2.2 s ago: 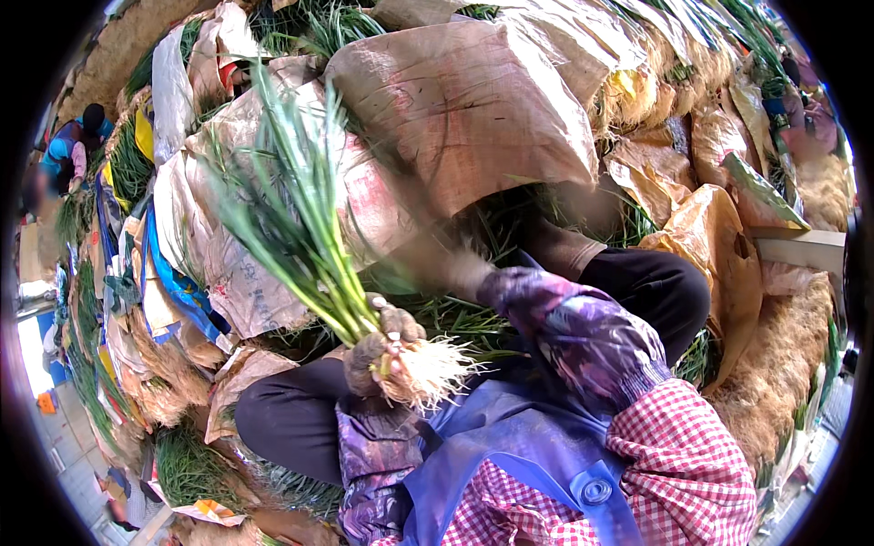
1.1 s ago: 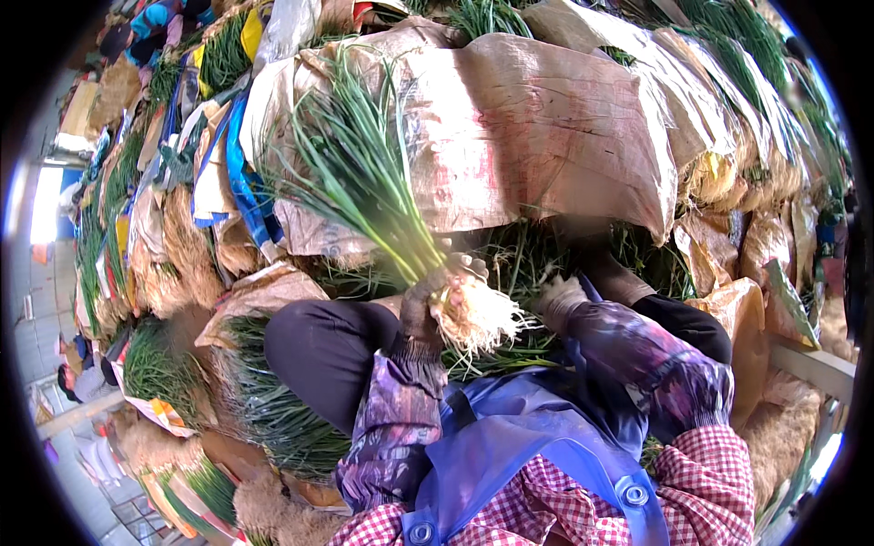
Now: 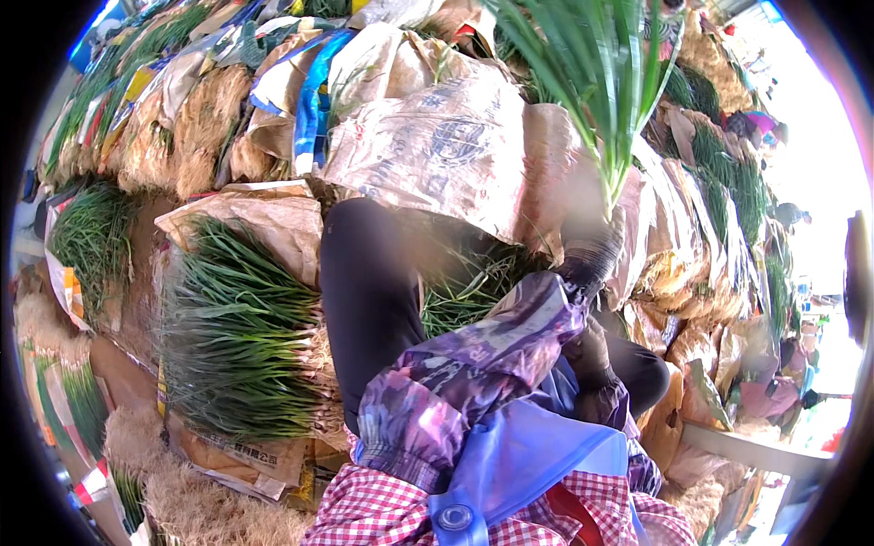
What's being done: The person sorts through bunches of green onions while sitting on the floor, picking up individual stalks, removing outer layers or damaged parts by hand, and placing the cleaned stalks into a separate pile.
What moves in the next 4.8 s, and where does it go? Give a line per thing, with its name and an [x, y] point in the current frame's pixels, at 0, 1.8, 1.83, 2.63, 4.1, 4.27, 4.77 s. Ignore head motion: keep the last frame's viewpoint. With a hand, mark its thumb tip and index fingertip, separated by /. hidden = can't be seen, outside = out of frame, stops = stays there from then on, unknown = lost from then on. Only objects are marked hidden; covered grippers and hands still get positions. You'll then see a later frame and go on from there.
bunch of green onions: [608, 136] [263, 402] [263, 402] hidden hidden hidden hidden
printed beige woven sack: [471, 161] [471, 161] [471, 161] [504, 186] [705, 346] [695, 394] [641, 410]
left hand: [611, 209]/[603, 193] [307, 394]/[307, 394] [307, 399]/[306, 399] [303, 161]/[307, 153] [534, 219]/[537, 176] [504, 225]/[502, 192] [494, 252]/[483, 233]
right hand: [575, 315]/[571, 323] [530, 289]/[526, 284] [531, 286]/[526, 281] [613, 269]/[632, 269] [774, 365]/[771, 355] [725, 399]/[721, 392] [649, 470]/[650, 471]

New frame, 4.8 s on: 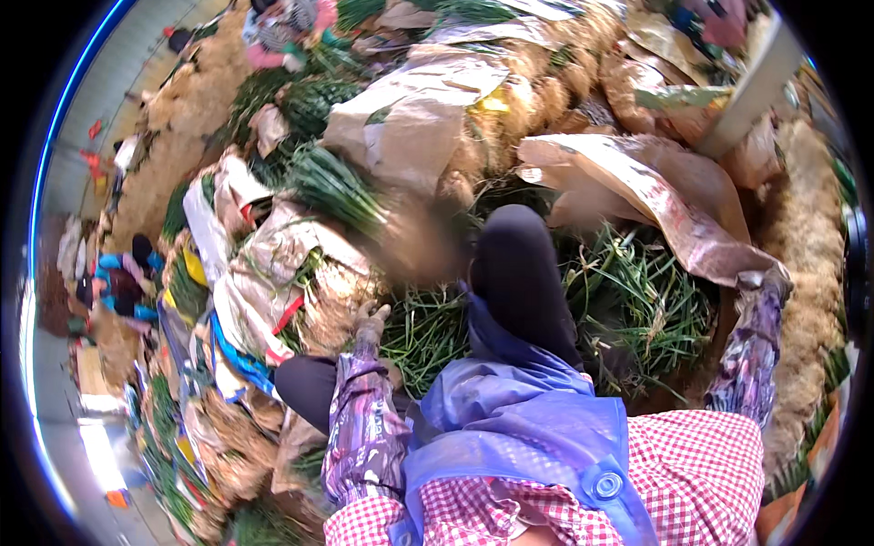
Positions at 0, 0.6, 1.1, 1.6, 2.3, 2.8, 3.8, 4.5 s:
printed beige woven sack: [655, 191] [480, 181] stops
bunch of green onions: hidden hidden [339, 259] [349, 269] [329, 295] [349, 295] [340, 297] [317, 302]
left hand: [387, 306]/[375, 303] [396, 297]/[396, 292] [360, 283]/[367, 283] [354, 306]/[362, 306] [361, 300]/[371, 298] [391, 307]/[394, 309] [371, 301]/[373, 300] [342, 319]/[356, 315]
right hand: [717, 230]/[721, 227] [387, 231]/[395, 219] [375, 306]/[377, 296] [368, 272]/[371, 280] [372, 313]/[379, 311] [368, 297]/[378, 295] [350, 282]/[362, 281] [376, 266]/[387, 257]

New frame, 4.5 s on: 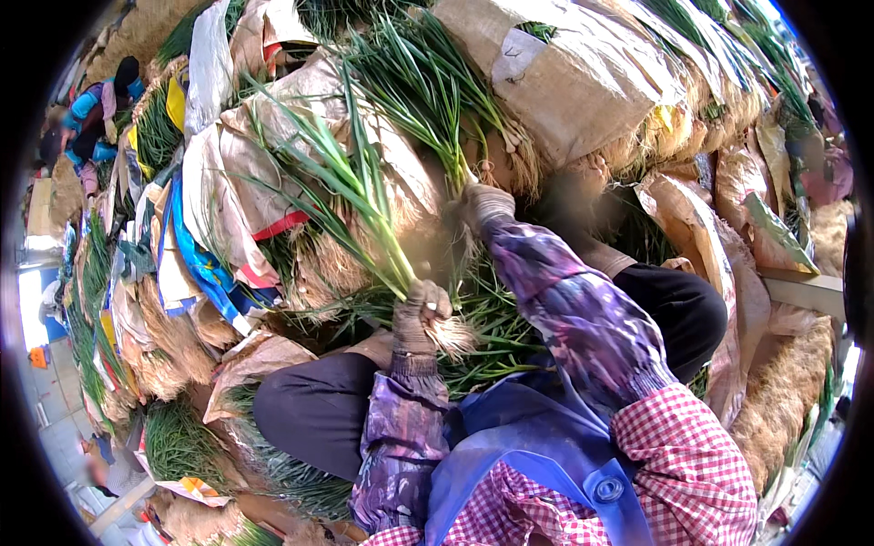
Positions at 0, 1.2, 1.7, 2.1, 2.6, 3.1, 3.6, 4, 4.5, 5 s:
bunch of green onions: [376, 239] [401, 254] [406, 253] [404, 261] [348, 248] [384, 246] [383, 267] [362, 265] [359, 249] [333, 261]
left hand: [411, 284]/[427, 281] [449, 298]/[449, 294] [460, 308]/[456, 307] [442, 306]/[446, 306] [400, 328]/[413, 284] [452, 290]/[445, 283] [432, 319]/[434, 310] [404, 330]/[414, 331] [425, 287]/[418, 281] [409, 293]/[396, 288]
right hand: [454, 206]/[470, 201] [466, 252]/[454, 229] [443, 237]/[441, 237] [506, 258]/[497, 252] [461, 175]/[471, 165] [454, 255]/[451, 255] [492, 293]/[497, 283] [481, 289]/[482, 283] [459, 243]/[461, 234] [506, 316]/[510, 317]

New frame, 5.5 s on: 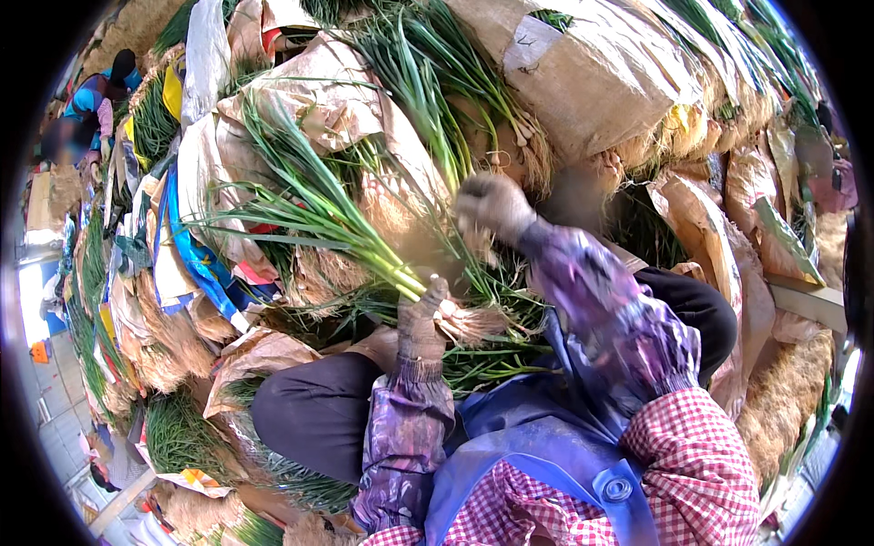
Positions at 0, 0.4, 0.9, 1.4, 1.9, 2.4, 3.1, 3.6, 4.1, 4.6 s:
bunch of green onions: [366, 246] [374, 248] [368, 258] [376, 248] [381, 259] [387, 260] [388, 255] [387, 261] [366, 273] [362, 259]
left hand: [435, 287]/[428, 272] [448, 284]/[444, 286] [424, 300]/[435, 281] [446, 282]/[442, 278] [436, 298]/[438, 289] [446, 302]/[450, 293] [450, 296]/[445, 286] [445, 302]/[454, 309] [415, 333]/[425, 324] [426, 303]/[422, 286]
right hand: [451, 207]/[456, 203] [428, 242]/[435, 239] [465, 277]/[473, 277] [455, 276]/[462, 270] [463, 193]/[460, 204] [487, 209]/[486, 206] [467, 292]/[472, 277] [428, 243]/[431, 238] [463, 232]/[470, 230] [457, 195]/[464, 193]

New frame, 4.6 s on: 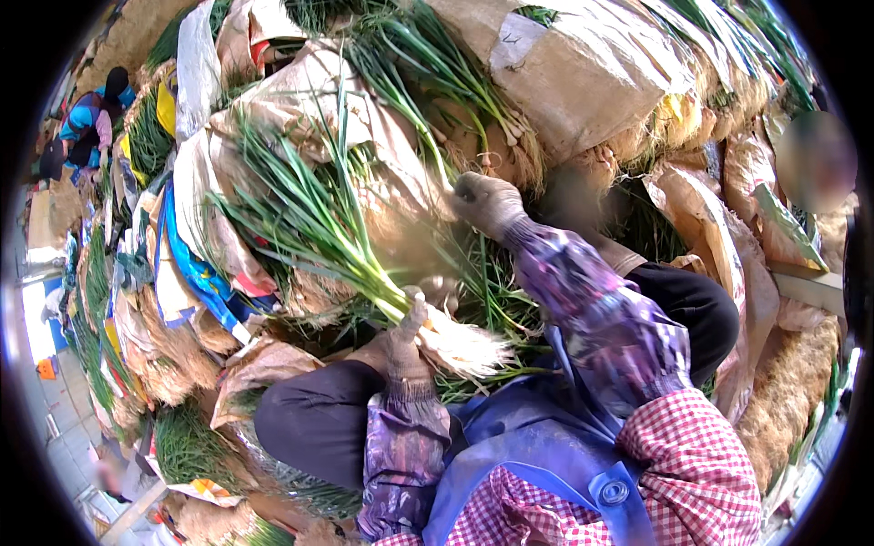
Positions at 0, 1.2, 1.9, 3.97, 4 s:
bunch of green onions: [358, 266] [368, 268] [375, 284] [359, 249] [368, 243]
left hand: [422, 308]/[419, 291] [421, 306]/[423, 294] [429, 316]/[427, 306] [432, 298]/[435, 284] [435, 295]/[438, 282]
right hand: [451, 198]/[459, 196] [463, 233]/[463, 224] [486, 280]/[475, 266] [454, 147]/[459, 145] [463, 147]/[468, 146]

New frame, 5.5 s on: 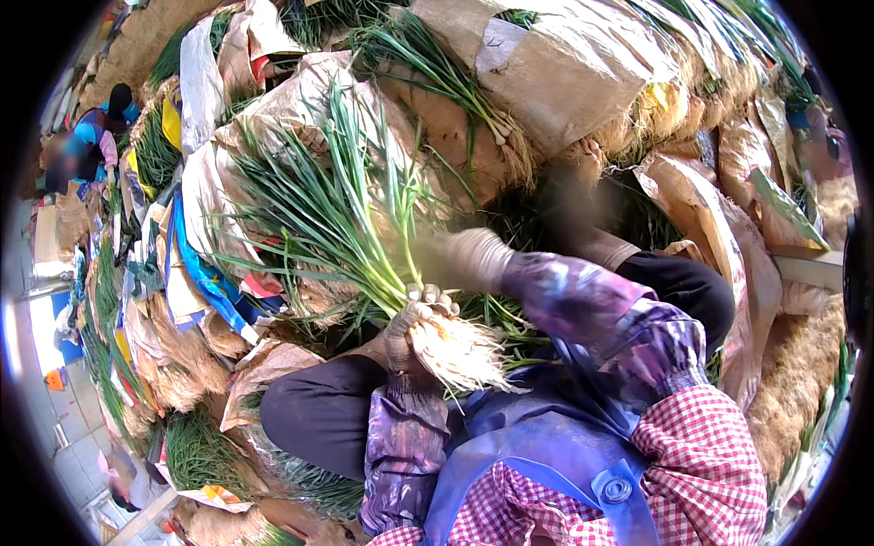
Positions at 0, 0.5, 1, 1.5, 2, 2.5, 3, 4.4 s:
bunch of green onions: [369, 262] [372, 275] [352, 274] [376, 242] [385, 250] [382, 247] [386, 261] [385, 254]
left hand: [418, 309]/[416, 296] [424, 323]/[423, 313] [417, 319]/[413, 305] [441, 289]/[441, 277] [447, 292]/[445, 285] [437, 300]/[439, 283] [437, 296]/[445, 293] [441, 313]/[443, 292]
right hand: [439, 272]/[429, 254] [416, 244]/[426, 227] [507, 315]/[511, 313] [488, 130]/[490, 122] [432, 224]/[436, 229] [484, 142]/[483, 140] [449, 274]/[446, 276] [486, 146]/[490, 137]

